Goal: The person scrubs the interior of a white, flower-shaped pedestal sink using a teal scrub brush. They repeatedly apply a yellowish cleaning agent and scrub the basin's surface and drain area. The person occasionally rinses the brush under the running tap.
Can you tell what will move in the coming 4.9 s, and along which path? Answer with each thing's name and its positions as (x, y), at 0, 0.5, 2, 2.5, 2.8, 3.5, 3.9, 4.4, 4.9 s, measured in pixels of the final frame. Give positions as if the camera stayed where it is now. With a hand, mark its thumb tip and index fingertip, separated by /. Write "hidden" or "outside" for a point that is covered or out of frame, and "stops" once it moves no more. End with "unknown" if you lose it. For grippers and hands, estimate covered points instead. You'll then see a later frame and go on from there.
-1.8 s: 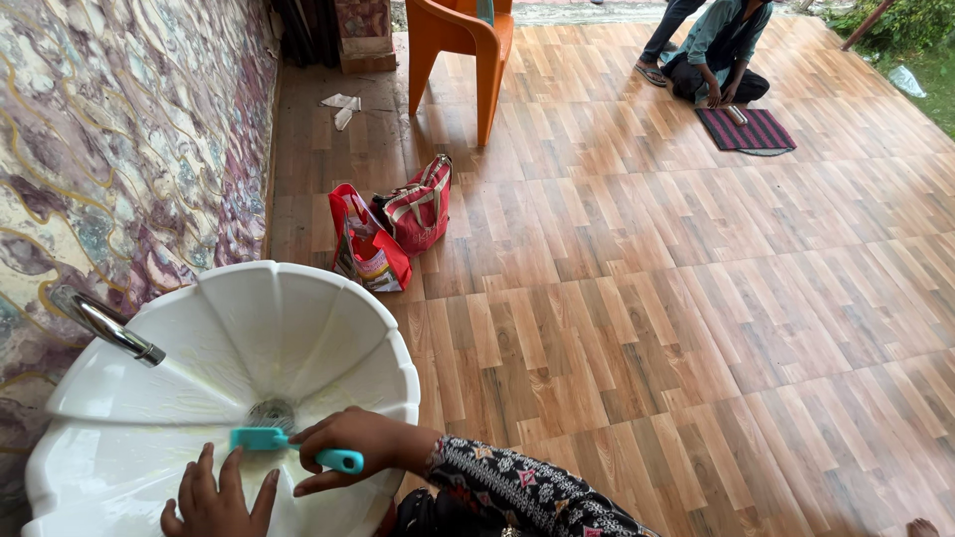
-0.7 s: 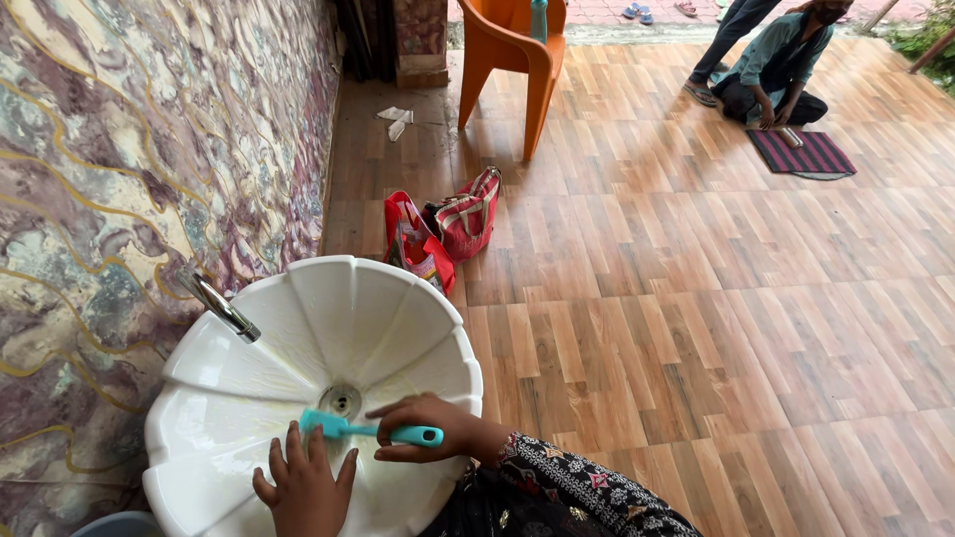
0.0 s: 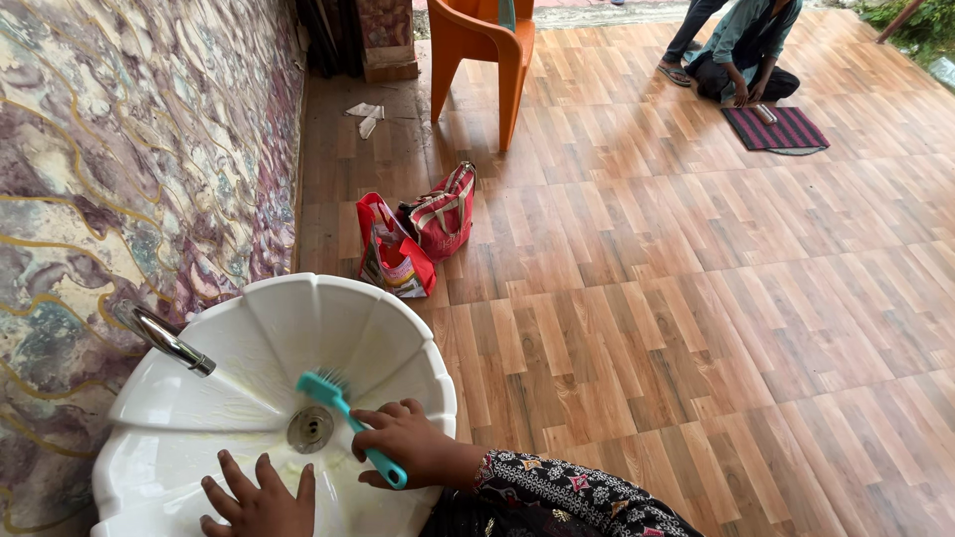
teal scrub brush: (354, 421) (331, 485) (330, 466) (328, 490) (330, 453) (329, 476) (325, 495) (338, 444) (335, 465)
left hand: (309, 472)/(260, 459) (310, 462)/(260, 440) (311, 455)/(265, 431) (304, 454)/(264, 431) (301, 455)/(263, 430) (300, 456)/(266, 429) (301, 459)/(271, 431) (310, 459)/(275, 431) (311, 461)/(275, 432)
right hand: (367, 484)/(369, 458) (350, 522)/(355, 507) (355, 515)/(356, 490) (349, 518)/(356, 502) (350, 505)/(352, 479) (359, 514)/(357, 494) (349, 517)/(354, 508) (354, 491)/(356, 471) (346, 506)/(355, 488)

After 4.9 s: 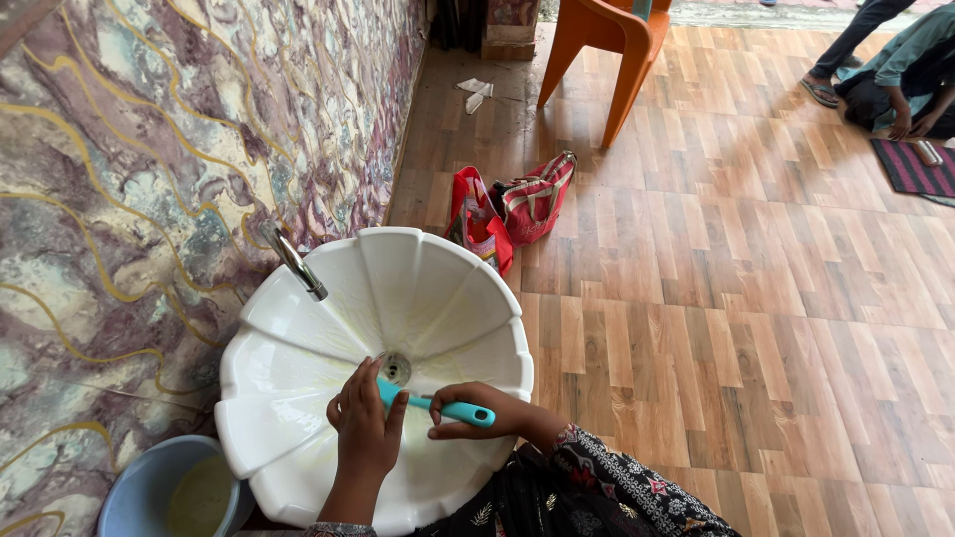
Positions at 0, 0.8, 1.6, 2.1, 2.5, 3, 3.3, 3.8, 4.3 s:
teal scrub brush: (427, 403) (424, 419) (418, 403) (460, 353) (458, 342) (431, 449) (421, 443) (398, 477) (387, 492)
left hand: (404, 395)/(376, 362) (416, 400)/(386, 366) (424, 413)/(392, 378) (407, 402)/(370, 371) (367, 404)/(324, 386) (353, 467)/(300, 457) (362, 495)/(303, 471) outside/(276, 503) outside/(272, 493)
right hand: (433, 441)/(441, 428) (435, 466)/(437, 440) (431, 449)/(433, 427) (453, 403)/(454, 392) (469, 388)/(470, 375) (476, 472)/(468, 451) (452, 481)/(449, 457) (421, 504)/(425, 482) (412, 515)/(419, 498)

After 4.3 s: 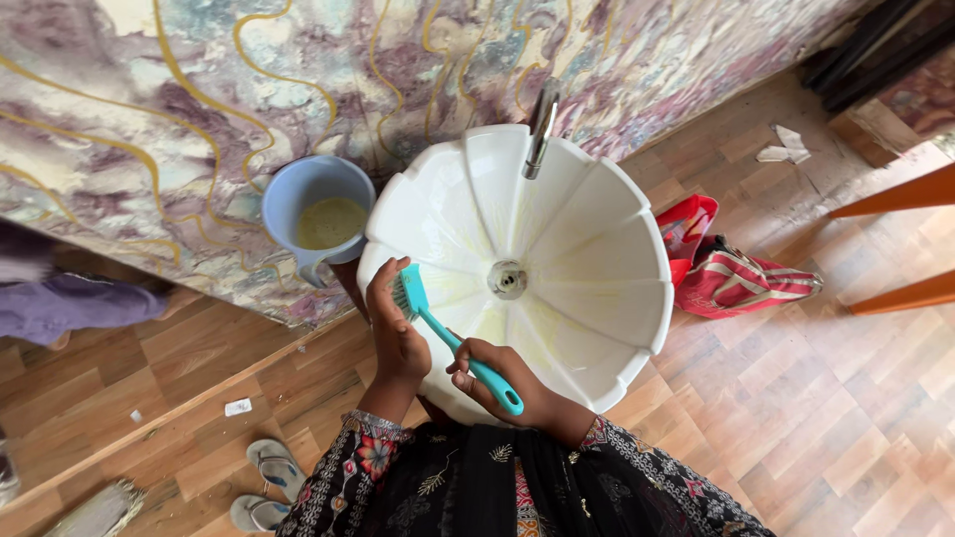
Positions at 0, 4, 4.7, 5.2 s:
teal scrub brush: (454, 342) (490, 311) (529, 284) (517, 308)
right hand: (455, 374)/(467, 370) (479, 346)/(482, 331) (497, 329)/(511, 323) (492, 351)/(506, 351)

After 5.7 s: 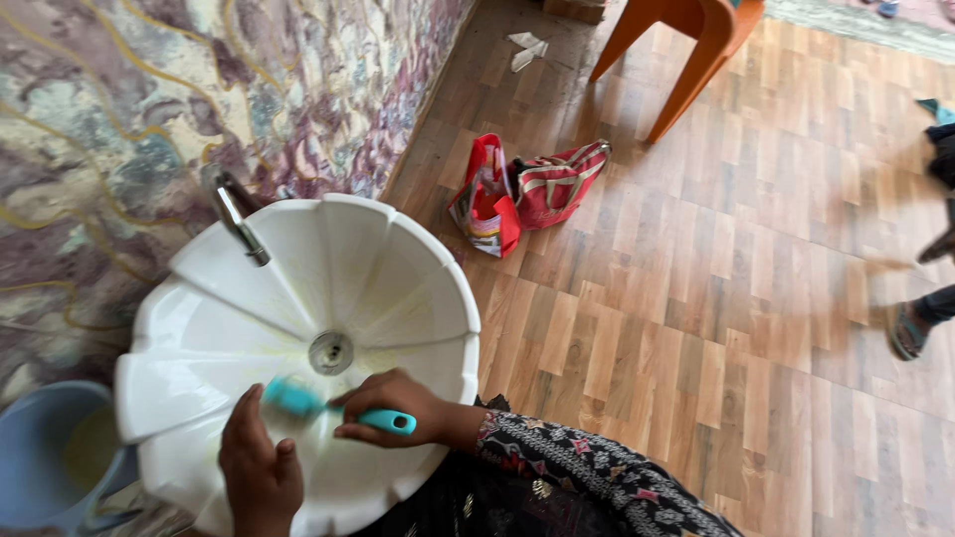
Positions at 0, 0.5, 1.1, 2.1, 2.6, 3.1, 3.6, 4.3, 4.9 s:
teal scrub brush: (340, 409) (397, 304) (368, 362) (65, 447) (82, 401) (248, 307) (359, 321) (387, 397) (393, 416)
left hand: (291, 435)/(257, 387) (249, 462)/(237, 399) (264, 453)/(204, 420) (334, 454)/(279, 440) (355, 478)/(300, 449) (324, 473)/(278, 456) (296, 479)/(221, 522) (290, 487)/(230, 501) (300, 495)/(237, 486)
right hand: (344, 438)/(356, 430) (394, 367)/(406, 354) (396, 372)/(388, 361) (99, 449)/(82, 451) (88, 401)/(67, 417) (265, 322)/(255, 340) (404, 343)/(400, 351) (451, 395)/(435, 382) (424, 444)/(431, 421)

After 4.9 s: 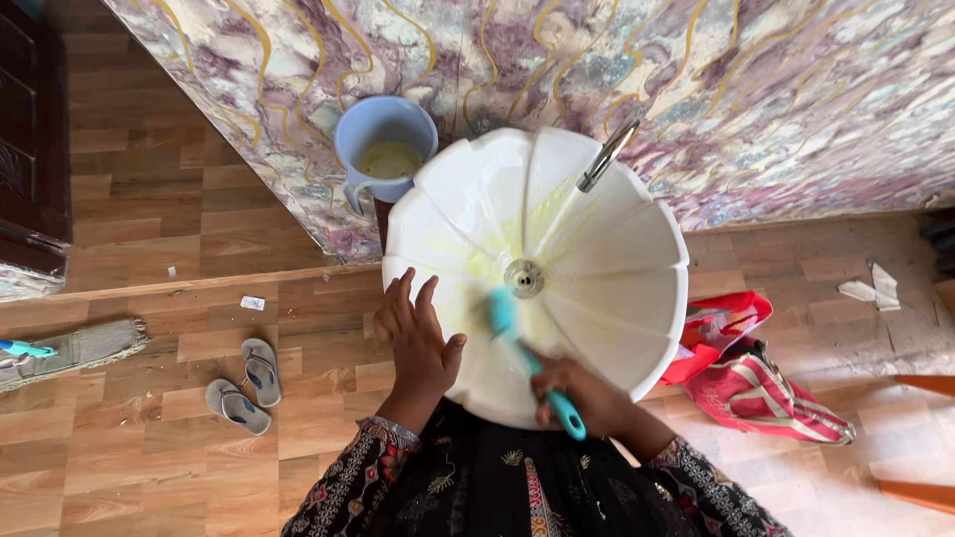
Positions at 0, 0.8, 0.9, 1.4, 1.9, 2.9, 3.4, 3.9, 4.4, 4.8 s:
teal scrub brush: (534, 364) (603, 317) (593, 333) (639, 380) (598, 279) (610, 301) (628, 348) (664, 316) (578, 315) (560, 323)
left hand: (462, 332)/(431, 279) (467, 331)/(419, 286) (475, 324)/(426, 284) (485, 330)/(438, 299) (484, 333)/(439, 294) (492, 334)/(448, 297) (495, 330)/(443, 299) (501, 334)/(453, 299) stops
right hand: (530, 406)/(550, 400) (612, 391)/(619, 363) (627, 392)/(627, 366) (689, 389)/(666, 378) (597, 346)/(601, 317) (611, 356)/(619, 336) (653, 389)/(650, 367) (662, 376)/(674, 354) (585, 371)/(593, 355) (568, 375)/(577, 355)

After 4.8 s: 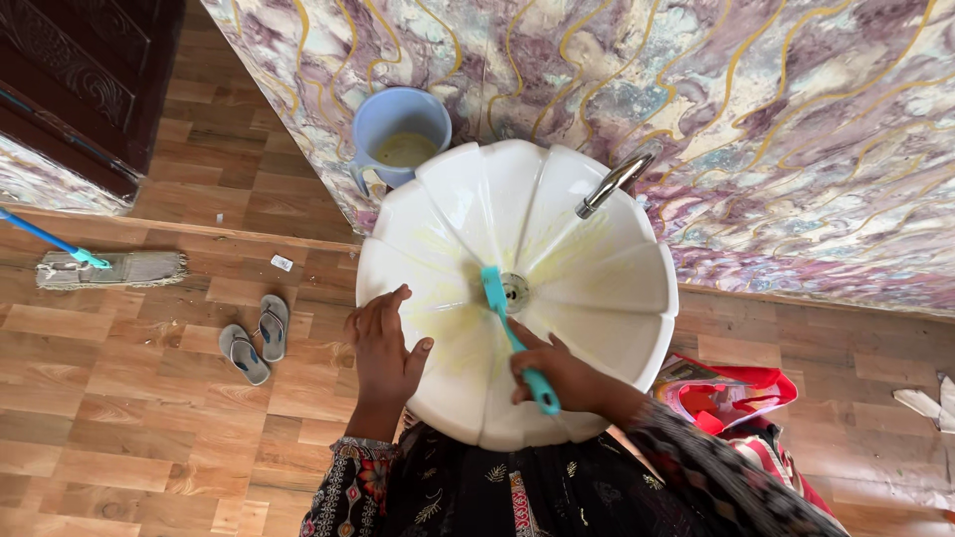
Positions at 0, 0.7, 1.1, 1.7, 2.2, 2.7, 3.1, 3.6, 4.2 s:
teal scrub brush: (516, 342) (462, 277) (521, 327) (516, 342) (506, 326) (502, 328) (503, 348) (522, 347) (518, 377)
left hand: (431, 335)/(403, 288) (427, 340)/(402, 293) (421, 347)/(398, 297) (401, 348)/(370, 296) (395, 351)/(368, 295) (397, 351)/(367, 292) (399, 349)/(369, 290) (403, 362)/(369, 291) (411, 360)/(368, 292)
right hand: (510, 395)/(524, 379) (478, 350)/(490, 331) (525, 373)/(538, 365) (513, 399)/(525, 382) (486, 389)/(494, 376) (484, 393)/(492, 378) (499, 409)/(504, 398) (519, 410)/(523, 399) (554, 416)/(559, 401)

